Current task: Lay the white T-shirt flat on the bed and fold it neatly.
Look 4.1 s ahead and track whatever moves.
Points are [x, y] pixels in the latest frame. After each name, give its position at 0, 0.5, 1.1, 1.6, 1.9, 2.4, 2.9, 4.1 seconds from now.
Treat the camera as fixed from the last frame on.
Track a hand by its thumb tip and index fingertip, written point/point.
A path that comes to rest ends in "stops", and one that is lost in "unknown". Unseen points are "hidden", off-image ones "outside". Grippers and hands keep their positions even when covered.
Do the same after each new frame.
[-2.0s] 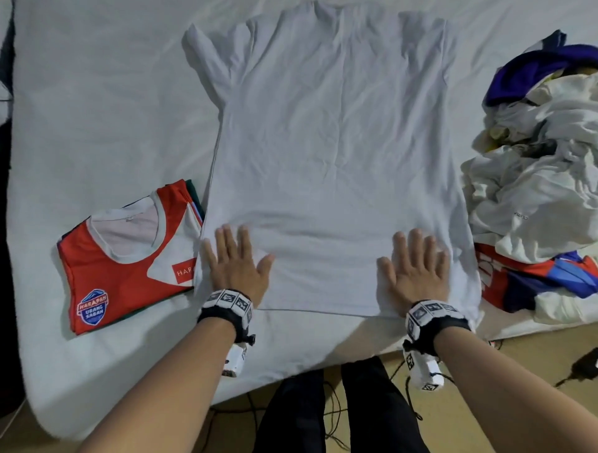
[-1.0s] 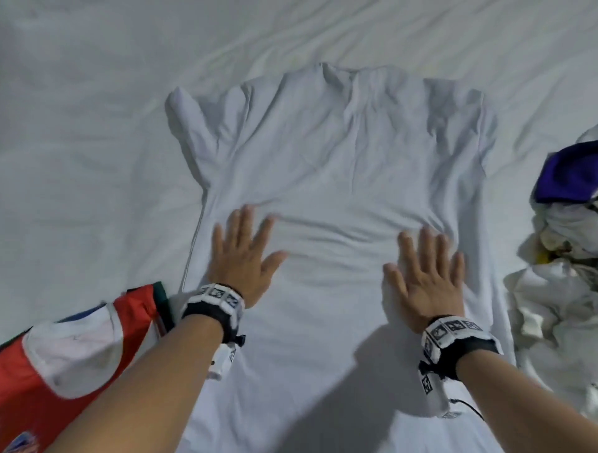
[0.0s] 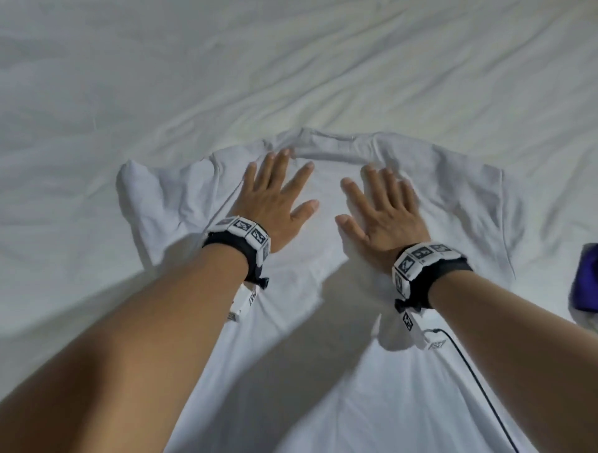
white T-shirt: [329, 308] [340, 307] [320, 309] [349, 311] [348, 316] [347, 319] [344, 315] [331, 310]
left hand: [313, 199]/[307, 161] [325, 174]/[306, 140] [430, 241]/[422, 199] stops
right hand: [344, 215]/[350, 179] [374, 194]/[389, 165] [495, 210]/[507, 178] [508, 189]/[545, 193] [557, 244]/[569, 239] [564, 180]/[592, 196] outside [534, 239]/[550, 207]

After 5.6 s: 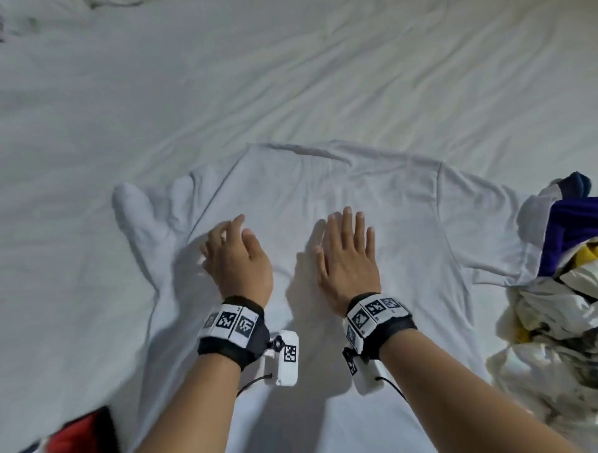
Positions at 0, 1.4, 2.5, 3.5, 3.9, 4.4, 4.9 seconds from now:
white T-shirt: [308, 313] [286, 301] [299, 300] [315, 333] [309, 355] [307, 358] [300, 371]
left hand: [243, 234]/[242, 218] [89, 234]/[88, 242] [213, 213]/[197, 180] [240, 321]/[220, 287] [303, 418]/[296, 368] outside/[304, 398] [413, 366]/[404, 345]
right hand: [320, 246]/[335, 215] [237, 250]/[260, 218] [236, 250]/[259, 217] [354, 332]/[365, 295] [318, 420]/[322, 370] outside/[372, 409] [460, 327]/[453, 305]

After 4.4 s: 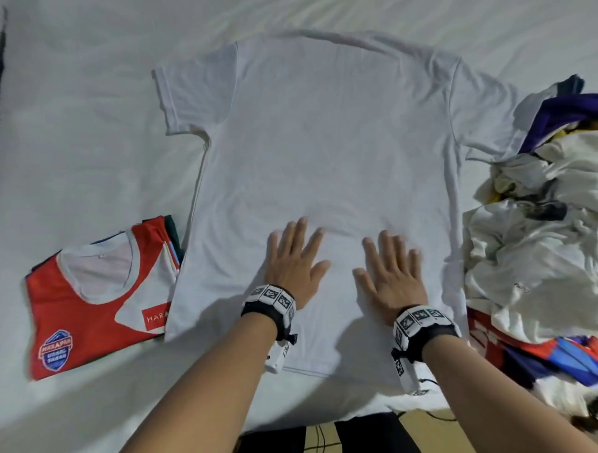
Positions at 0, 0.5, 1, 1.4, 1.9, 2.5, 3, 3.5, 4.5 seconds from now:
white T-shirt: [325, 196] [318, 207] [316, 187] [315, 182] [293, 177] [284, 182] [283, 202] [285, 203] [287, 199]
left hand: [327, 260]/[319, 226] [405, 210]/[400, 199] [460, 172]/[428, 167] [424, 158]/[423, 159] [353, 153]/[352, 159] [337, 159]/[322, 168] [318, 282]/[308, 250] [300, 291]/[310, 308] [341, 298]/[346, 263]
right hand: [359, 270]/[368, 238] [447, 179]/[445, 169] [475, 102]/[489, 78] [465, 75]/[465, 85] [376, 55]/[375, 64] [356, 81]/[364, 63] [378, 271]/[389, 274] [332, 312]/[346, 328] [359, 292]/[368, 254]

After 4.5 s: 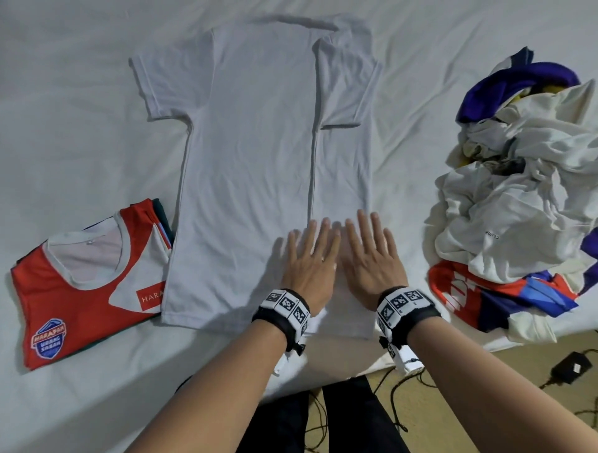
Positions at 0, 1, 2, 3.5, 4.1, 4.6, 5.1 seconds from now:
white T-shirt: [273, 173] [277, 158] [287, 156] [278, 145] [276, 149] [278, 144] [286, 134]
left hand: [331, 264]/[333, 231] [345, 126]/[356, 100] [298, 120]/[296, 117] [306, 115]/[292, 94] [307, 114]/[292, 93] [282, 111]/[271, 104] [202, 129]/[188, 135]
right hand: [347, 256]/[353, 219] [375, 71]/[377, 63] [370, 115]/[372, 116] [332, 74]/[341, 51] [343, 80]/[355, 52] [330, 99]/[349, 79] [215, 61]/[219, 45]

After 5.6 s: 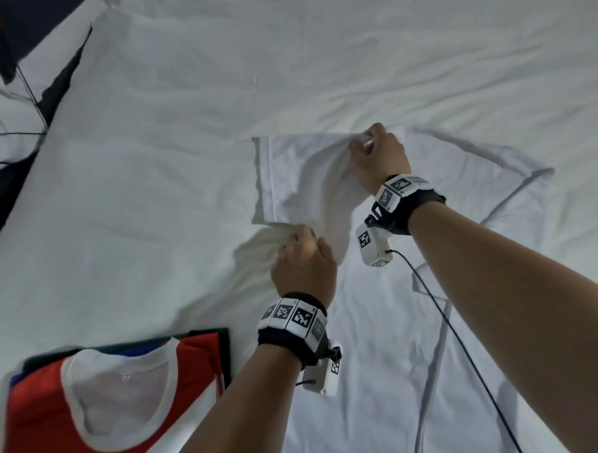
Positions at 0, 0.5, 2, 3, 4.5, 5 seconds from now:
white T-shirt: [411, 290] [438, 309] [438, 365] [436, 380] [451, 337] [443, 327]
left hand: [319, 238]/[312, 243] [450, 298]/[442, 296] outside/[399, 450] outside [405, 236]/[400, 226] [394, 249]/[380, 265]
right hand: [358, 139]/[364, 139] [461, 181]/[457, 167] [430, 367]/[435, 361] outside/[398, 402] [496, 287]/[494, 284] [432, 291]/[462, 262]

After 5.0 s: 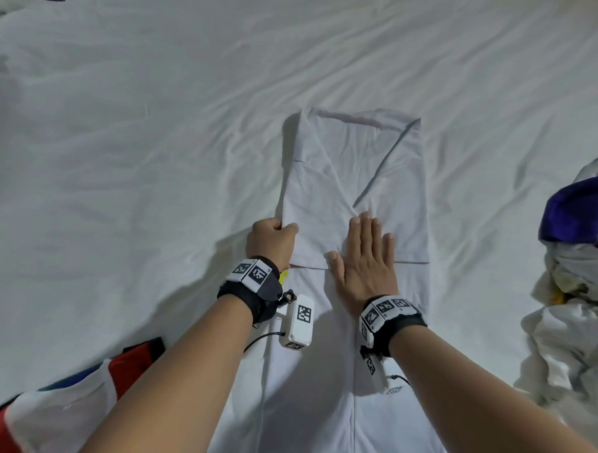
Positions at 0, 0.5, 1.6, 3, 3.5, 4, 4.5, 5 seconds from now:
white T-shirt: [353, 280] [354, 267] [352, 272] [352, 323] [354, 321] [356, 274] [351, 230] [354, 225]
left hand: [297, 224]/[286, 241] [320, 131]/[303, 145] [301, 238]/[275, 219] outside outside [276, 306]/[284, 293] [290, 203]/[288, 205] [290, 210]/[279, 221]
right hand: [336, 251]/[358, 220] [337, 253]/[360, 221] [339, 253]/[360, 222] outside outside [435, 325]/[430, 315] [420, 225]/[419, 221] [424, 219]/[428, 221]

